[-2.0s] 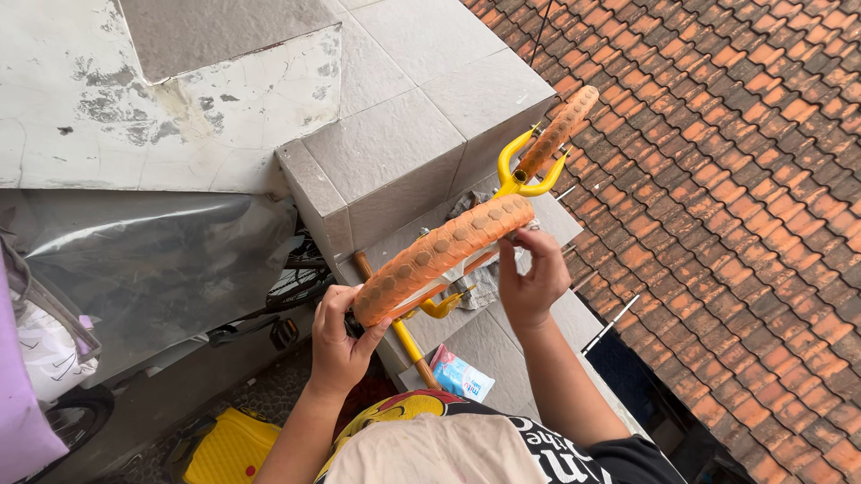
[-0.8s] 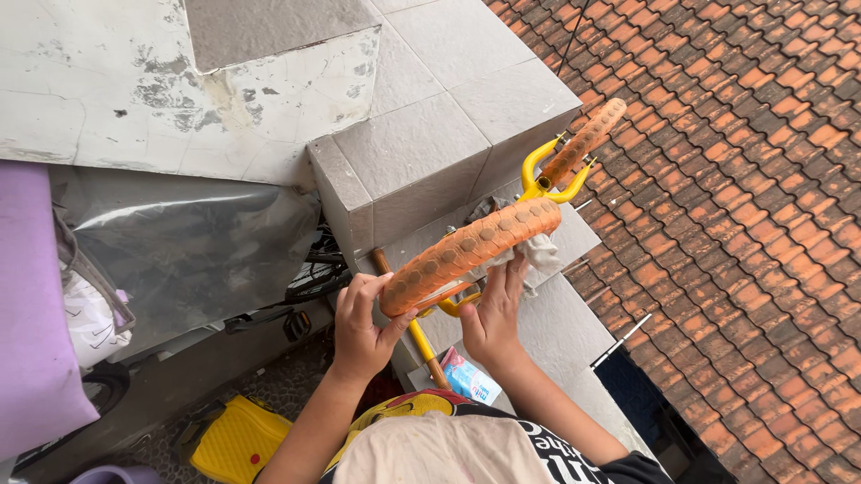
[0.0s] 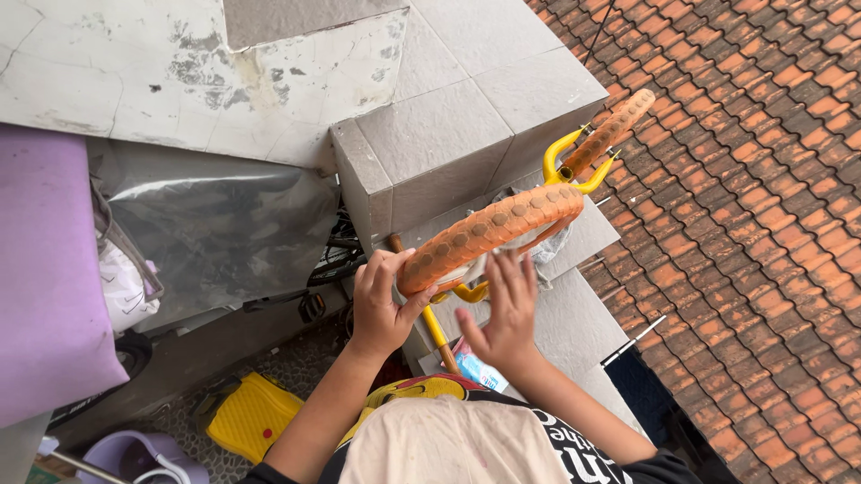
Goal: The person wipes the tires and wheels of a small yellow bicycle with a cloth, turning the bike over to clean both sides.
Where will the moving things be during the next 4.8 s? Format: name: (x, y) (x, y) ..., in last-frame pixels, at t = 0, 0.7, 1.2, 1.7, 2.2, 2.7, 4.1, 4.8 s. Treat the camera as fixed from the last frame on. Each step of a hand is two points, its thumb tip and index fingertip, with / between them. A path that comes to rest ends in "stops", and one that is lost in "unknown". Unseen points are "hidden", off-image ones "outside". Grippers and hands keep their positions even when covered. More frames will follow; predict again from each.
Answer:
small white wiping cloth: (515, 251) (448, 292) (449, 296) (469, 282) (463, 285) (549, 264) (532, 265) (556, 250)
right hand: (459, 307)/(490, 253) (440, 295)/(445, 288) (434, 322)/(449, 288) (427, 334)/(458, 283) (451, 308)/(451, 292) (543, 273)/(556, 264) (523, 256)/(528, 253) (545, 232)/(553, 232)

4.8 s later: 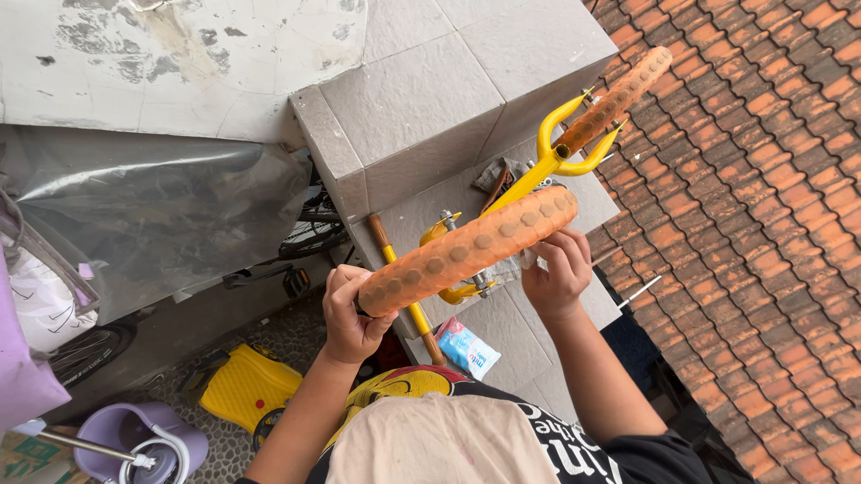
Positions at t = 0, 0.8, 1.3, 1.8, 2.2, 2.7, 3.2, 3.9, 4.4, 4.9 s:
small yellow bicycle with orange tires: (495, 235) (491, 247) (491, 249) (485, 246) stops
small white wiping cloth: (538, 261) (507, 286) (515, 282) (507, 279) (502, 289) hidden hidden hidden hidden hidden
right hand: (527, 238)/(536, 241) (508, 281)/(501, 269) (512, 279)/(500, 268) (518, 285)/(508, 269) (488, 272)/(491, 265) (477, 280)/(488, 277) (466, 290)/(474, 281) (468, 296)/(466, 288) (455, 290)/(452, 282) (422, 312)/(416, 302)

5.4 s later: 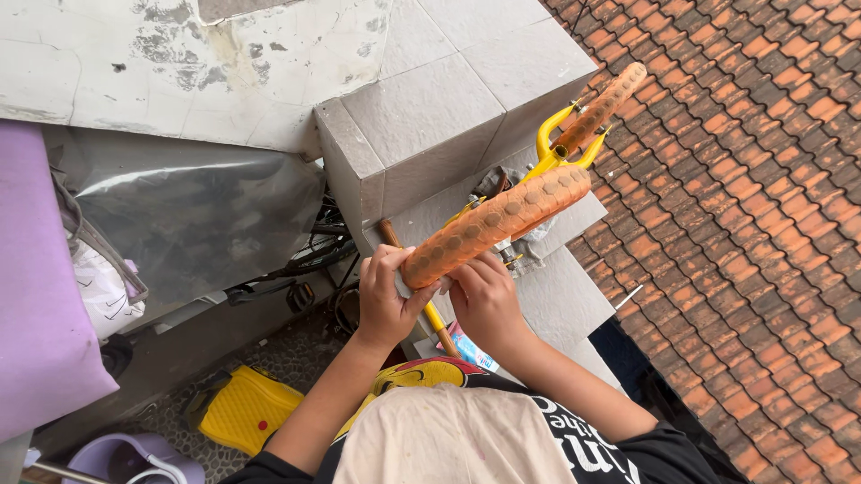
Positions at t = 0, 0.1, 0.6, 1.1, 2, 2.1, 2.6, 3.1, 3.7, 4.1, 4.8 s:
small white wiping cloth: (448, 282) (453, 280) (543, 238) (517, 258) (562, 241) (559, 236) (532, 253) (555, 228) (515, 266) (521, 259) (504, 278)
right hand: (451, 280)/(448, 276) (458, 278)/(454, 266) (538, 220)/(547, 221) (506, 244)/(514, 236) (570, 241)/(575, 237) (566, 239)/(570, 234) (520, 246)/(525, 234) (550, 217)/(559, 219) (502, 258)/(513, 243) (510, 251)/(516, 243) (477, 257)/(485, 252)

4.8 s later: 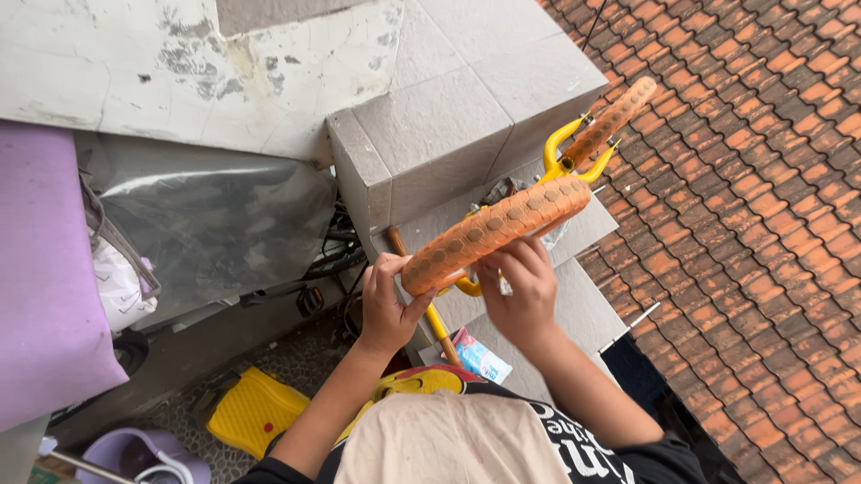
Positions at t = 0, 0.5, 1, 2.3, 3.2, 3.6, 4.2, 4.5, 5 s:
small white wiping cloth: (502, 282) (544, 254) (512, 278) (513, 260) (509, 274) (536, 272) (461, 299) (464, 303) (461, 295)
left hand: (437, 287)/(410, 263) (437, 288)/(410, 264) (434, 285)/(409, 262) (435, 287)/(409, 266) (435, 291)/(408, 268) (442, 294)/(415, 264) (459, 281)/(428, 241) stops
right hand: (476, 262)/(483, 256) (532, 229)/(544, 237) (488, 252)/(495, 257) (516, 247)/(520, 246) (494, 278)/(492, 269) (538, 278)/(541, 275) (452, 287)/(454, 280) (453, 287)/(454, 282) (459, 286)/(461, 274)

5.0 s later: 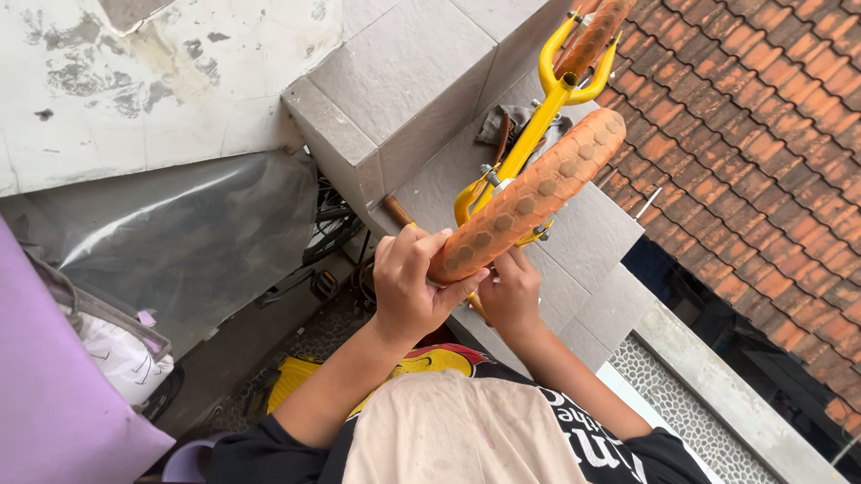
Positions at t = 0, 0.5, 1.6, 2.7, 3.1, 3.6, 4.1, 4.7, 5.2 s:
small yellow bicycle with orange tires: (535, 190) (542, 189) (538, 193) (520, 200) (521, 198) (529, 199) (534, 192) (530, 184) (536, 184)
small white wiping cloth: (486, 273) (480, 264) hidden hidden hidden (550, 234) (580, 207) (577, 193) (549, 244)
left hand: (489, 273)/(448, 234) (486, 277)/(443, 241) (486, 277)/(445, 247) (474, 281)/(433, 243) (472, 280)/(432, 243) (473, 286)/(433, 249) (473, 283)/(432, 250) (462, 276)/(423, 252) (464, 278)/(427, 254)
right hand: (481, 261)/(480, 248) (452, 320)/(472, 272) (507, 262)/(501, 248) (515, 247)/(525, 244) (525, 224)/(526, 206) (534, 226)/(534, 206) (564, 192)/(569, 197) (574, 186)/(592, 180) (531, 227)/(540, 226)

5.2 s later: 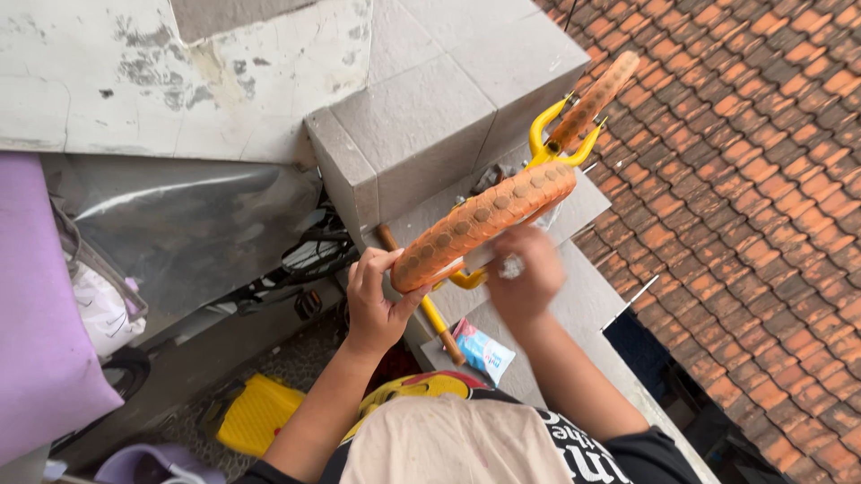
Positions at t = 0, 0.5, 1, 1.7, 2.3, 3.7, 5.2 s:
small white wiping cloth: (509, 265) (453, 301) (462, 291) (510, 253) (507, 254) (491, 265) (521, 254)
right hand: (496, 250)/(501, 247) (443, 290)/(441, 279) (452, 279)/(451, 272) (510, 245)/(511, 238) (508, 244)/(508, 240) (489, 269)/(498, 264) (536, 246)/(522, 227)

